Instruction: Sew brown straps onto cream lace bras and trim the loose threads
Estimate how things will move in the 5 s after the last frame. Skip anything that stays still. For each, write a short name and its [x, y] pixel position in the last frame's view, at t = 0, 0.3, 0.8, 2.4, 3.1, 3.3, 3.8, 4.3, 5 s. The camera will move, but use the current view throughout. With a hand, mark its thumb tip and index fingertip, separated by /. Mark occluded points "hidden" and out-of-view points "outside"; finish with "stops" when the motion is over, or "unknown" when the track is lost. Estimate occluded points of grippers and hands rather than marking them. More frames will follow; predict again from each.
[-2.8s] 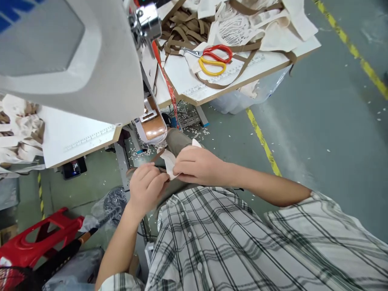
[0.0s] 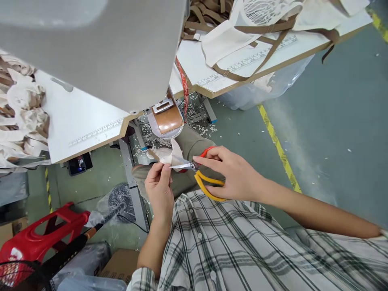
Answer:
cream fabric piece with brown strap: [170, 155] [172, 153] [173, 152] [175, 156] [167, 157] [164, 157] [168, 154] [167, 155] [162, 158]
red and yellow handled scissors: [202, 170] [196, 167] [192, 169] [193, 172] [221, 60] [219, 114] [199, 168] [193, 167] [233, 118]
left hand: [167, 165]/[168, 163] [167, 165]/[168, 163] [171, 165]/[171, 169] [173, 167]/[173, 173] [156, 165]/[159, 170] [155, 166]/[156, 169] [164, 164]/[162, 164] [165, 164]/[163, 167] [155, 165]/[156, 170]
right hand: [206, 184]/[193, 160] [199, 179]/[187, 156] [190, 172]/[181, 152] [192, 176]/[183, 158] [216, 78]/[228, 51] [216, 122]/[210, 99] [201, 178]/[191, 155] [192, 173]/[183, 155] [230, 127]/[225, 107]

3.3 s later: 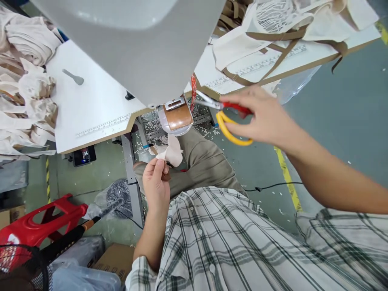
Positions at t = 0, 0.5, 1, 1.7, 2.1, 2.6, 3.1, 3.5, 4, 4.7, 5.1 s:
cream fabric piece with brown strap: [171, 152] [175, 150] [173, 150] [169, 153] [167, 151] [170, 155] [168, 157] [174, 153] [174, 151] [178, 156] [180, 157]
red and yellow handled scissors: [227, 114] [203, 165] [197, 164] [241, 119] [225, 49] [229, 55] stops
black thread snips on red ribbon: hidden hidden hidden hidden hidden hidden [269, 133] [193, 155] [179, 161] [189, 145] [227, 134]
left hand: [161, 159]/[162, 163] [170, 158]/[168, 159] [171, 159]/[169, 161] [162, 159]/[162, 164] [158, 163]/[155, 157] [157, 155]/[158, 157] [153, 156]/[154, 152] [160, 156]/[161, 152] [161, 158]/[162, 154] [169, 161]/[169, 160] [168, 159]/[168, 159]
right hand: [223, 121]/[219, 99] [205, 174]/[196, 152] [196, 170]/[188, 152] [236, 128]/[233, 108] [227, 62]/[236, 33] [208, 86]/[210, 100] [255, 110]/[246, 113] [189, 158]/[185, 157] [173, 163]/[174, 166] [180, 149]/[186, 155] [229, 108]/[232, 122]

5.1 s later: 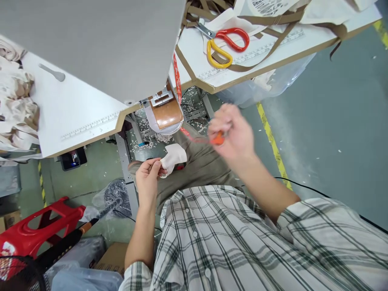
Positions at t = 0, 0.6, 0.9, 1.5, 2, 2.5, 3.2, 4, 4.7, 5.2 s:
cream fabric piece with brown strap: [173, 158] [171, 156] [191, 179] [168, 163] [169, 171] [175, 172] [175, 172] [174, 169] [175, 169] [170, 166]
black thread snips on red ribbon: [221, 132] [254, 116] hidden hidden hidden hidden hidden hidden hidden hidden
left hand: [160, 160]/[160, 159] [160, 168]/[163, 162] [160, 169]/[168, 174] [160, 158]/[164, 157] [160, 157]/[165, 162] [164, 158]/[168, 163] [164, 155]/[168, 162] [164, 156]/[168, 160] [170, 154]/[171, 161] [164, 155]/[164, 161]
right hand: [222, 104]/[225, 119] [250, 109]/[251, 105] [177, 176]/[170, 175] [165, 160]/[169, 163] [167, 159]/[173, 161] [167, 161]/[175, 159] [167, 160]/[176, 158] [173, 156]/[172, 155] [179, 157]/[180, 157] [186, 150]/[187, 152]

